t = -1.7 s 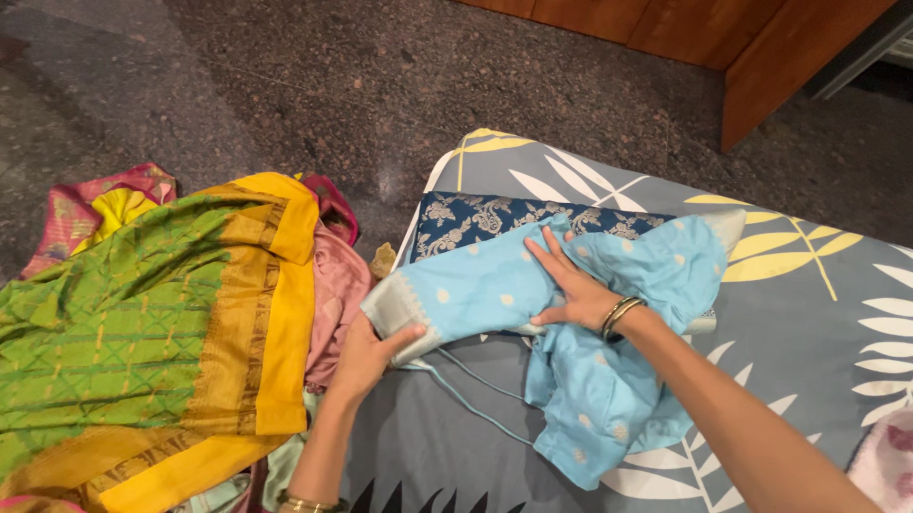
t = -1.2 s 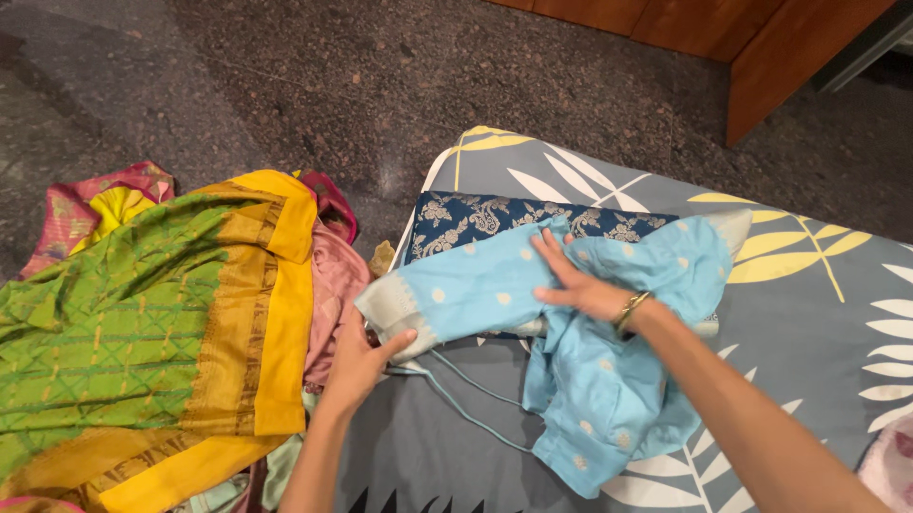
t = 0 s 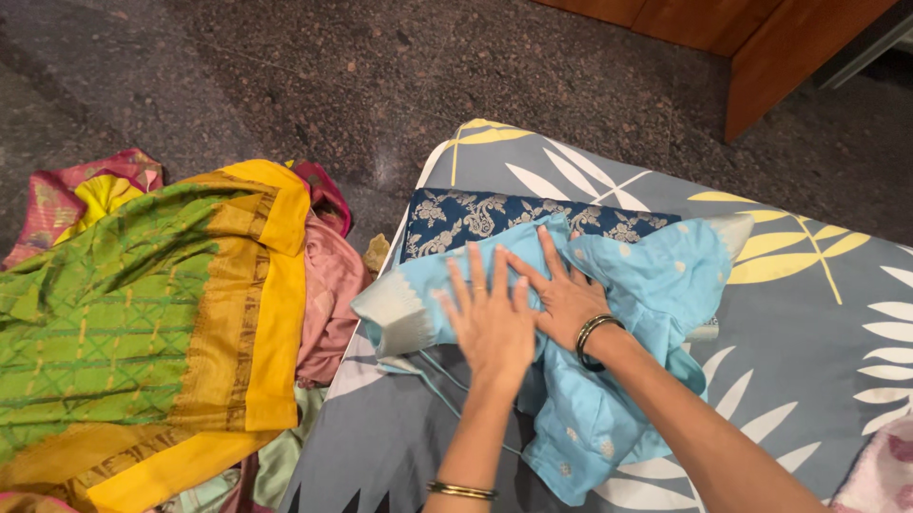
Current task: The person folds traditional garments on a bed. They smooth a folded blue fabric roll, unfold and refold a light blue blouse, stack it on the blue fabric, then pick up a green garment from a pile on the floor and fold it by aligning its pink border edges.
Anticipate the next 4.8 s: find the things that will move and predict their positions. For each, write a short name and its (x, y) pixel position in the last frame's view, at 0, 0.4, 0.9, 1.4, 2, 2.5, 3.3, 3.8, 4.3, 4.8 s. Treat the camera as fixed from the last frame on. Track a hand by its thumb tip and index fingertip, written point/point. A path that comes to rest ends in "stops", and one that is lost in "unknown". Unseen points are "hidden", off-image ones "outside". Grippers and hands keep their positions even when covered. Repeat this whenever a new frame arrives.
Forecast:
light blue dotted blouse: (592, 321) (578, 324) (587, 314) (588, 303) (559, 319) (566, 327) (586, 315) (591, 329) (601, 335) (603, 324)
left hand: (519, 284)/(497, 250) (424, 310)/(383, 274) (403, 318)/(338, 281) (366, 311)/(364, 298) (355, 322)/(343, 293) (381, 304)/(369, 283) (422, 299)/(421, 298) (446, 308)/(439, 274) (463, 310)/(459, 276) (499, 330)/(480, 300)
right hand: (516, 301)/(508, 254) (500, 308)/(502, 254) (722, 248)/(741, 247) (776, 236)/(770, 216) (454, 355)/(423, 317) (441, 349)/(462, 272) (493, 304)/(499, 250) (491, 299)/(501, 265) (479, 314)/(488, 282) (517, 288)/(513, 264)

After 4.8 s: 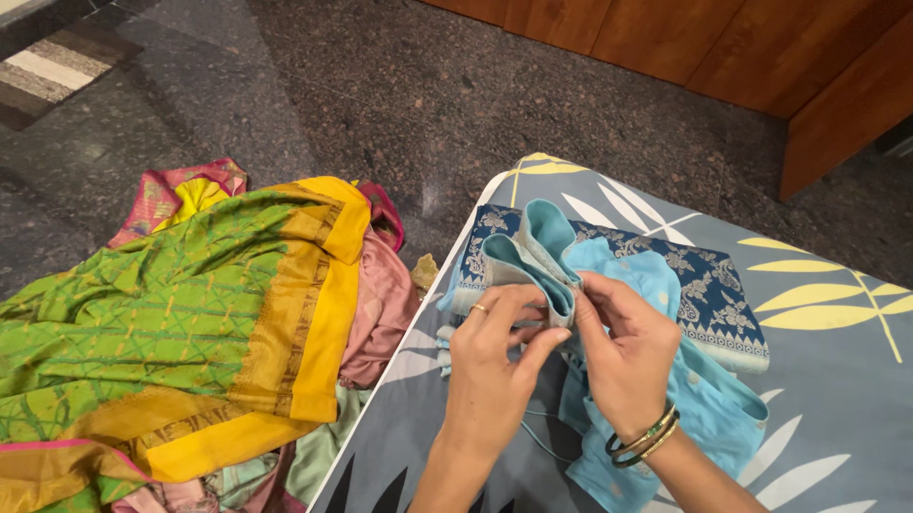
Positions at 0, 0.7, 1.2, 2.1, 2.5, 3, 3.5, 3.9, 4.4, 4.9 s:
light blue dotted blouse: (656, 335) (657, 338) (657, 339) (617, 339) (591, 347) (594, 349) (597, 354) (598, 352) (581, 324) outside
left hand: (559, 329)/(545, 300) (522, 315)/(524, 306) (524, 302)/(527, 314) (442, 311)/(421, 294) (409, 349)/(408, 337) (416, 354)/(421, 329) (417, 356)/(418, 331) (415, 357)/(415, 332) (381, 317)/(383, 292) outside
right hand: (575, 298)/(572, 277) (542, 321)/(550, 293) (540, 331)/(552, 303) (496, 359)/(496, 339) (615, 287)/(626, 254) (613, 289)/(627, 267) (600, 304)/(601, 281) (595, 262)/(598, 248) (617, 241)/(620, 232) outside

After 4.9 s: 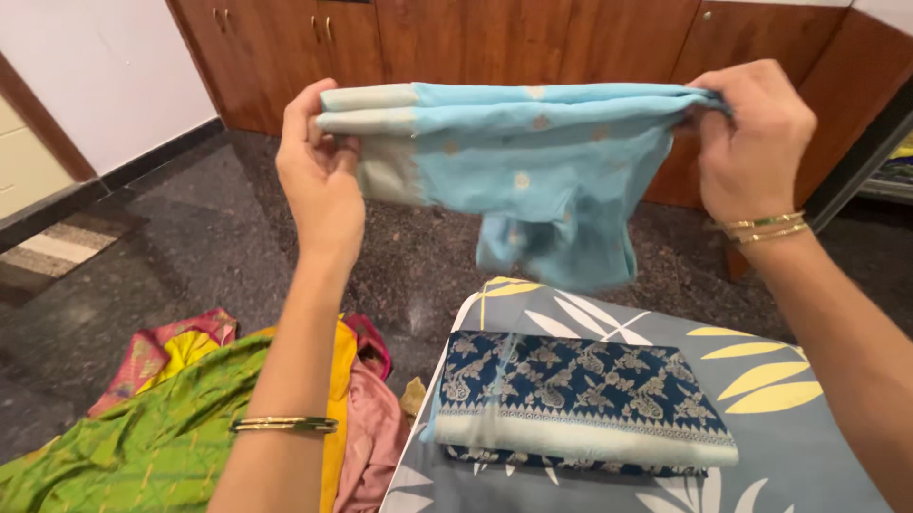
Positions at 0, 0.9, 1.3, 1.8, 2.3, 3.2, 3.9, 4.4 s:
light blue dotted blouse: (549, 171) (534, 394) (528, 389) (542, 389) (541, 394) (558, 401) (563, 395) (565, 398)
left hand: (351, 146)/(332, 92) (400, 484)/(416, 460) (459, 452)/(424, 432) (545, 369)/(512, 370) (544, 384)/(516, 383) (561, 415)/(545, 410) (564, 418)/(547, 410) (574, 417)/(556, 410)
right hand: (710, 112)/(693, 97) (613, 465)/(597, 450) (562, 443)/(554, 413) (559, 442)/(561, 424) (542, 313)/(529, 293) (575, 348)/(588, 354) (613, 323)/(584, 298) (532, 304)/(527, 288)

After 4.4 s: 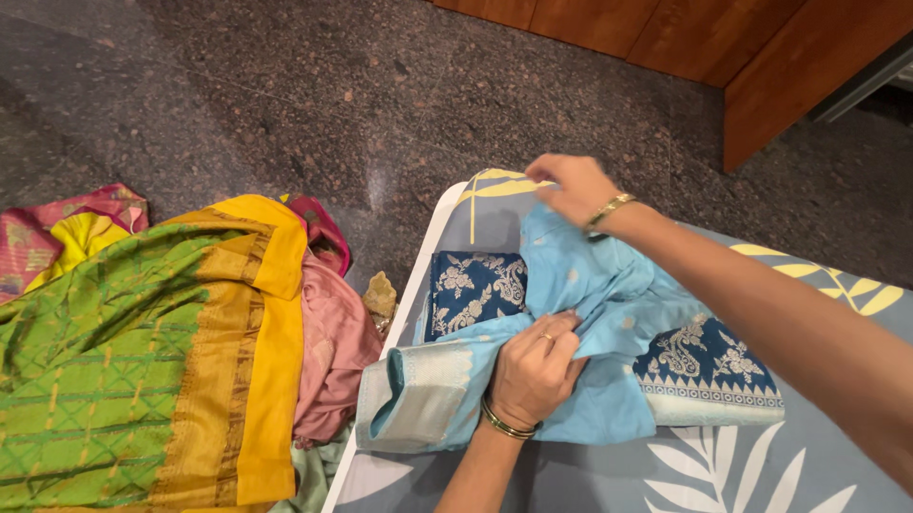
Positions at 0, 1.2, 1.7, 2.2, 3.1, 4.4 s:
light blue dotted blouse: (573, 321) (567, 321) (562, 314) (554, 327) (560, 347) (643, 311)
left hand: (590, 350)/(570, 343) (567, 327)/(547, 308) (558, 320)/(534, 304) (510, 265)/(500, 252) (503, 243)/(477, 231) (532, 303)/(499, 293)
right hand: (535, 198)/(530, 176) (640, 263)/(609, 245) (595, 180)/(586, 178) (599, 223)/(590, 212) (521, 220)/(520, 209) (814, 172)/(834, 146)

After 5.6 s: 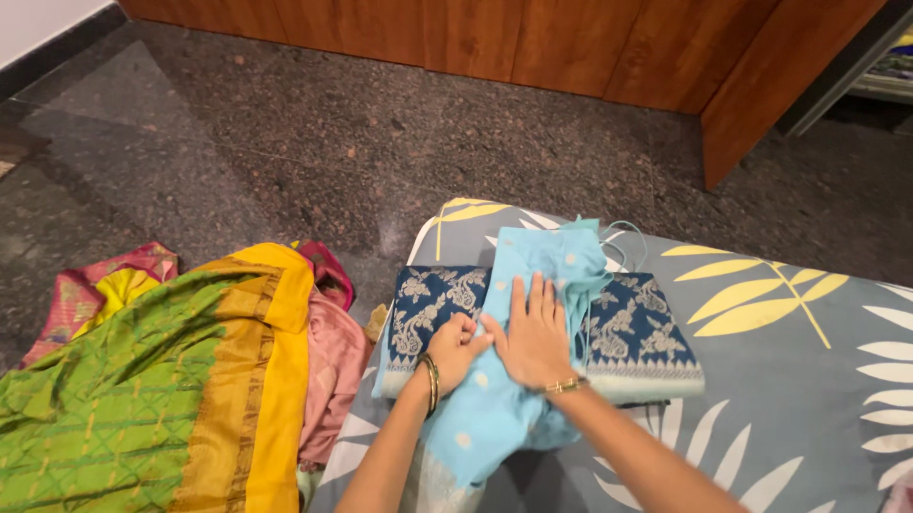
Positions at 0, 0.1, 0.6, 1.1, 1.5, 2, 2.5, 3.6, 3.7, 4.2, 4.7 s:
light blue dotted blouse: (516, 342) (517, 348) (513, 349) (511, 358) (512, 352) (513, 346) (512, 344) (549, 337) stops
left hand: (493, 337)/(475, 336) (497, 343)/(477, 334) (417, 433)/(416, 411) (369, 441)/(369, 439) (457, 447)/(455, 425) (419, 446)/(366, 439) (403, 440)/(372, 442) (520, 288)/(509, 274) (516, 287)/(506, 271) (504, 294)/(497, 276) (494, 290)/(492, 277)
right hand: (481, 310)/(520, 267) (489, 322)/(522, 278) (489, 320)/(524, 275) (493, 317)/(525, 277) (495, 317)/(526, 276) (495, 317)/(526, 276) (505, 338)/(518, 306) (569, 380)/(550, 365) (615, 315)/(602, 301) (589, 224)/(596, 224) (613, 227)/(615, 213)

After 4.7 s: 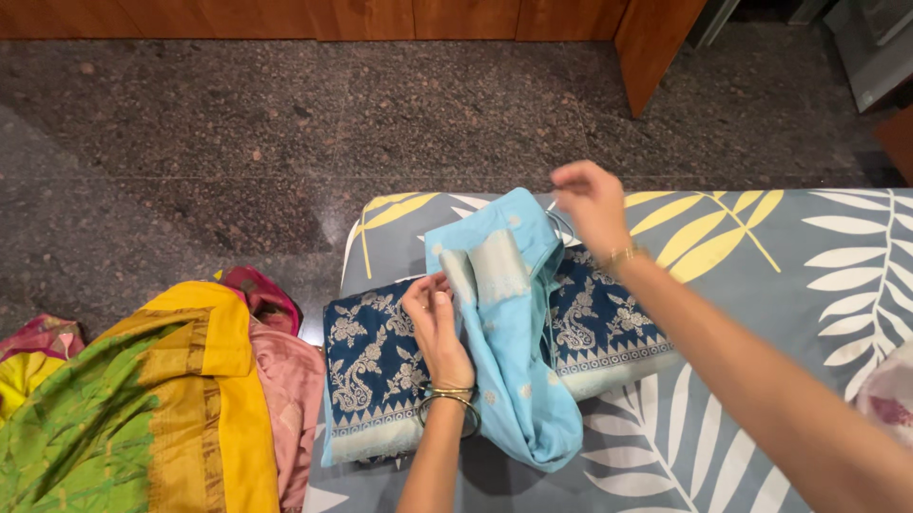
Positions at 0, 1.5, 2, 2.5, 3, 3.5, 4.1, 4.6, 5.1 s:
light blue dotted blouse: (511, 325) (510, 317) (514, 311) (508, 294) (487, 332) (540, 408) (821, 299) (617, 354) (472, 356)
folded dark blue saree with silver floral pattern: (411, 359) (411, 359) (411, 359) (411, 359) (411, 359) (411, 359) (411, 359) (492, 351) (523, 316)
left hand: (437, 293)/(432, 277) (517, 302)/(519, 267) (482, 302)/(498, 289) (486, 311)/(483, 314) (467, 366)/(483, 351) (501, 377)/(522, 360) (494, 415)/(517, 402) (467, 283)/(519, 263) (462, 277)/(526, 266)
right hand: (548, 193)/(547, 176) (577, 415)/(504, 381) (545, 341)/(534, 338) (526, 305)/(521, 252) (490, 415)/(479, 355) (571, 434)/(528, 364) (835, 320)/(815, 304) (650, 394)/(635, 381) (481, 365)/(470, 359)

